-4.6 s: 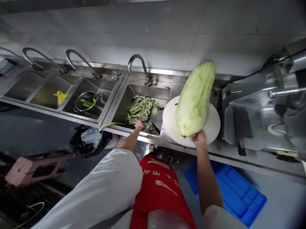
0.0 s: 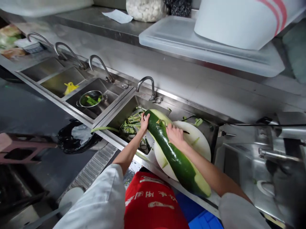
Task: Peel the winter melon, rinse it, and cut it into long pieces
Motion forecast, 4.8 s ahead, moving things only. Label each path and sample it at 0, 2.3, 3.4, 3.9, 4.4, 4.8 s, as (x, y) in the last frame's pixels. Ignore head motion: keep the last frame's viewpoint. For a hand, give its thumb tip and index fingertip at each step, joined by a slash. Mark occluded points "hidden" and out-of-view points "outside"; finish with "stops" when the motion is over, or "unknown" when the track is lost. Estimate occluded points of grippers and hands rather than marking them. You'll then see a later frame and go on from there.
large winter melon: (177, 153) (170, 145) (174, 145) (171, 141) (169, 138) (169, 138)
metal vegetable peeler: (163, 125) (150, 111) (167, 127) (173, 140) (179, 150) (190, 169)
left hand: (147, 113)/(144, 112) (160, 139)/(155, 137) (158, 137)/(155, 134) unknown
right hand: (168, 127)/(170, 127) (153, 113)/(155, 113) (170, 134)/(174, 135) (175, 144)/(178, 146) (185, 161)/(187, 163) (195, 178)/(196, 180)

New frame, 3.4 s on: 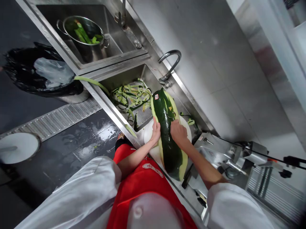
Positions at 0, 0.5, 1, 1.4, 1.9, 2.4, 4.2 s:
large winter melon: (169, 134) (168, 130) (167, 126) (165, 126) (165, 123) hidden (167, 135)
metal vegetable peeler: (172, 116) (173, 130) (173, 140) (175, 158) (178, 181) (179, 186) (166, 95)
right hand: (173, 124)/(174, 125) (174, 135)/(174, 137) (176, 151)/(175, 153) (178, 166)/(177, 167) (179, 191)/(178, 191) (175, 185)/(173, 183) (169, 99)/(169, 104)

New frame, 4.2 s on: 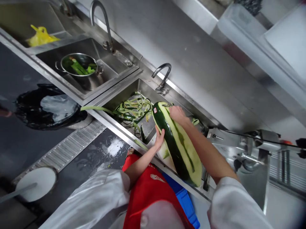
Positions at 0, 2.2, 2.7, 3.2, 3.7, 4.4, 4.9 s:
large winter melon: (177, 143) (173, 136) (178, 142) (174, 139) stops
metal vegetable peeler: (167, 106) (208, 207) (197, 152) (182, 137) (191, 159) (188, 173) (192, 190)
long strip of melon peel: (184, 144) (184, 144) (176, 143) hidden hidden hidden hidden
left hand: (164, 128)/(155, 125) (171, 124)/(155, 117) (156, 120)/(153, 118) (166, 122)/(153, 118) (174, 125)/(163, 116) (182, 134)/(180, 127) (170, 127)/(172, 123)
right hand: (171, 109)/(172, 113) (212, 216)/(213, 219) (199, 161)/(197, 163) (185, 143)/(187, 144) (193, 167)/(196, 169) (190, 184)/(193, 181) (195, 200)/(193, 194)

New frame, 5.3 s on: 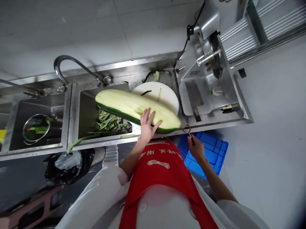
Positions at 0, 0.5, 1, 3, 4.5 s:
metal vegetable peeler: (188, 132) (184, 129) (185, 130) (96, 95) (103, 89)
left hand: (159, 120)/(155, 112) (162, 128)/(162, 123) (159, 124)/(160, 126) (113, 110)/(114, 109) (126, 107)/(125, 105)
right hand: (188, 137)/(187, 136) (184, 134)/(183, 133) (184, 135)/(185, 133) (98, 97)/(101, 95) (102, 90)/(110, 87)

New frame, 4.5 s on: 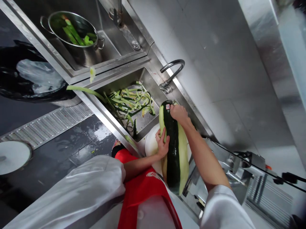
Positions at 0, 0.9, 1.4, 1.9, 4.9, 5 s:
metal vegetable peeler: (171, 105) (172, 105) (173, 118) (174, 138) (178, 199) (180, 200)
left hand: (168, 136)/(165, 128) (168, 135)/(165, 128) (165, 134)/(164, 128) (162, 126)/(160, 121) unknown
right hand: (172, 107)/(175, 109) (172, 109)/(174, 112) (173, 122)/(175, 125) (173, 144)/(176, 147) (176, 193)/(171, 195) (176, 192)/(172, 195)

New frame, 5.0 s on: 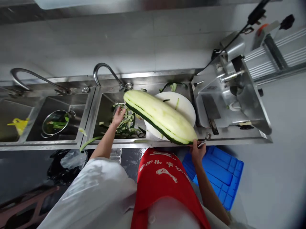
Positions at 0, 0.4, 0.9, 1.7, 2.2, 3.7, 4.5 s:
large winter melon: (161, 117) (165, 113) (161, 119) (160, 114) (158, 113) hidden (156, 112)
metal vegetable peeler: (205, 140) (212, 125) (128, 92) (135, 97) (148, 106) (188, 145) (204, 145)
left hand: (125, 107)/(121, 105) (131, 93)/(125, 91) (130, 104)/(129, 102) (130, 103)/(130, 101) (131, 98)/(129, 98) unknown
right hand: (194, 138)/(198, 144) (205, 127)/(208, 134) (132, 95)/(134, 94) (141, 101)/(141, 99) (155, 113)/(154, 108) (196, 156)/(194, 150) (200, 146)/(199, 150)

